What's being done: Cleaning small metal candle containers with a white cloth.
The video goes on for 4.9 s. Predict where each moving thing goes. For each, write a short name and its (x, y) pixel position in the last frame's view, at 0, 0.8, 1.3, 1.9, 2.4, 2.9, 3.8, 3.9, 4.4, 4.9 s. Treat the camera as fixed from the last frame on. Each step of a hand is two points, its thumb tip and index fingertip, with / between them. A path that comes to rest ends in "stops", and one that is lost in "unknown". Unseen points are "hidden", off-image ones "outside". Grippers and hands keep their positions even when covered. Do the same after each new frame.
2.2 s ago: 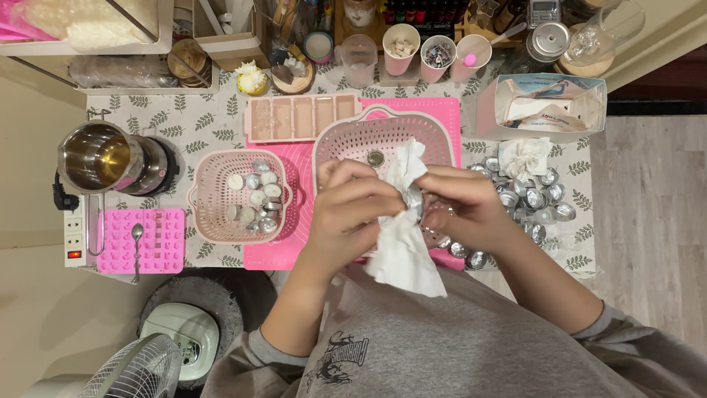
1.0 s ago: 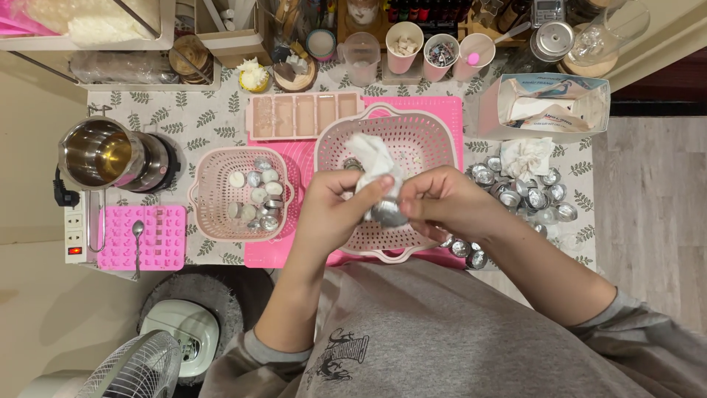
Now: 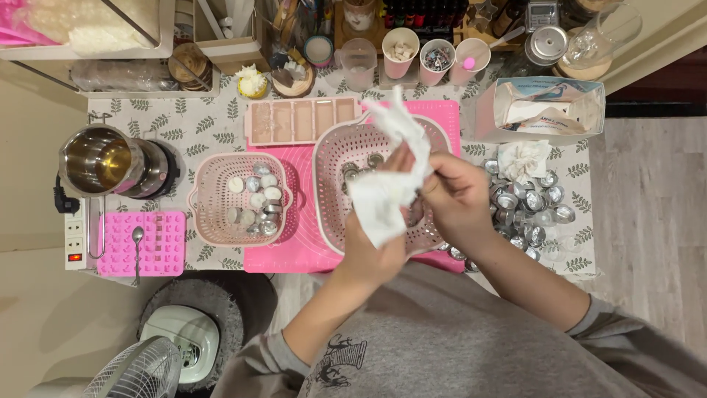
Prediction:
white cloth: (390, 182) (353, 180) (458, 205) (428, 213) (408, 194) (411, 205) (428, 219) (431, 223) (408, 222) (408, 214)
small metal tealight cup: hidden (462, 186) (460, 180) (457, 174) (463, 193) (454, 196) (445, 189) (449, 189) (444, 203) (443, 207)
left hand: (404, 208)/(411, 164) (325, 191)/(337, 204) (459, 225)/(465, 196) (417, 215)/(415, 201) (382, 190)/(406, 170) (431, 215)/(436, 200) (409, 217)/(427, 195) (416, 220)/(433, 199) (425, 239)/(443, 172) (431, 229)/(441, 181)
right hand: (423, 172)/(415, 174) (490, 164)/(466, 189) (473, 157)/(453, 174) (483, 132)/(474, 177) (501, 150)/(478, 200) (463, 160)/(454, 195) (454, 185)/(458, 195) (455, 182)/(462, 196) (453, 197)/(469, 215) (460, 203)/(468, 204)

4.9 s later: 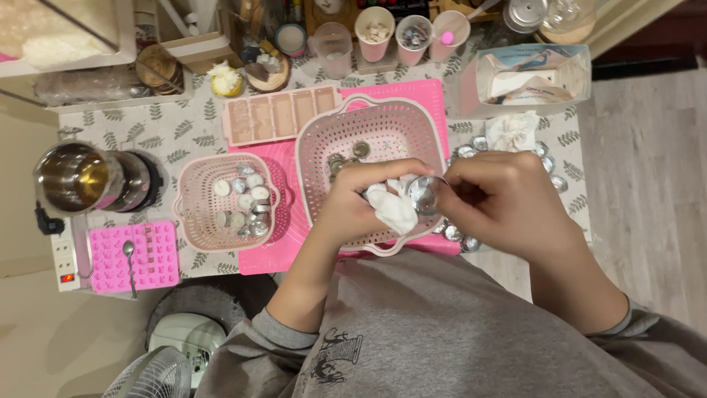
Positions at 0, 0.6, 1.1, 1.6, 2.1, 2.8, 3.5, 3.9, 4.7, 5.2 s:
white cloth: (391, 206) (349, 175) (358, 177) (361, 168) (366, 166) (319, 157) (317, 190) (315, 208) (320, 241) (301, 222)
small metal tealight cup: (425, 195) (510, 178) (500, 180) hidden hidden hidden hidden hidden hidden hidden
left hand: (416, 218)/(421, 168) (340, 164)/(342, 150) (351, 165)/(353, 153) (347, 159)/(369, 156) (332, 159)/(347, 148) (267, 161)/(287, 147) (303, 195)/(304, 180) (288, 190)/(295, 183) (291, 208)/(283, 183) (282, 194)/(270, 169)
right hand: (442, 189)/(449, 189) (513, 182)/(524, 191) (503, 180)/(512, 180) (460, 176)/(471, 171) (408, 183)/(399, 183) (377, 188)/(370, 176) (348, 176)/(350, 161) (335, 187)/(331, 182) (336, 185)/(326, 170) (317, 191)/(316, 160)

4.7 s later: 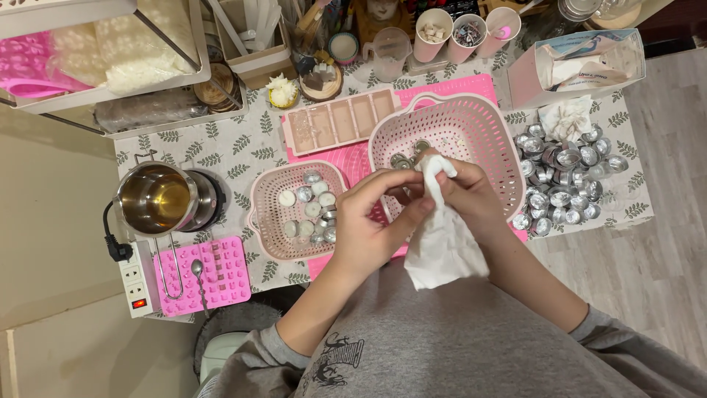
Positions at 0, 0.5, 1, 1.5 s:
white cloth: (443, 234) (436, 215) (438, 198) (417, 199)
left hand: (429, 201)/(422, 177) (418, 188)/(407, 164) (414, 181)/(411, 178) (405, 184)/(406, 195)
right hand: (441, 179)/(422, 166) (446, 183)/(442, 153) (420, 206)/(431, 175) (424, 202)/(423, 176)

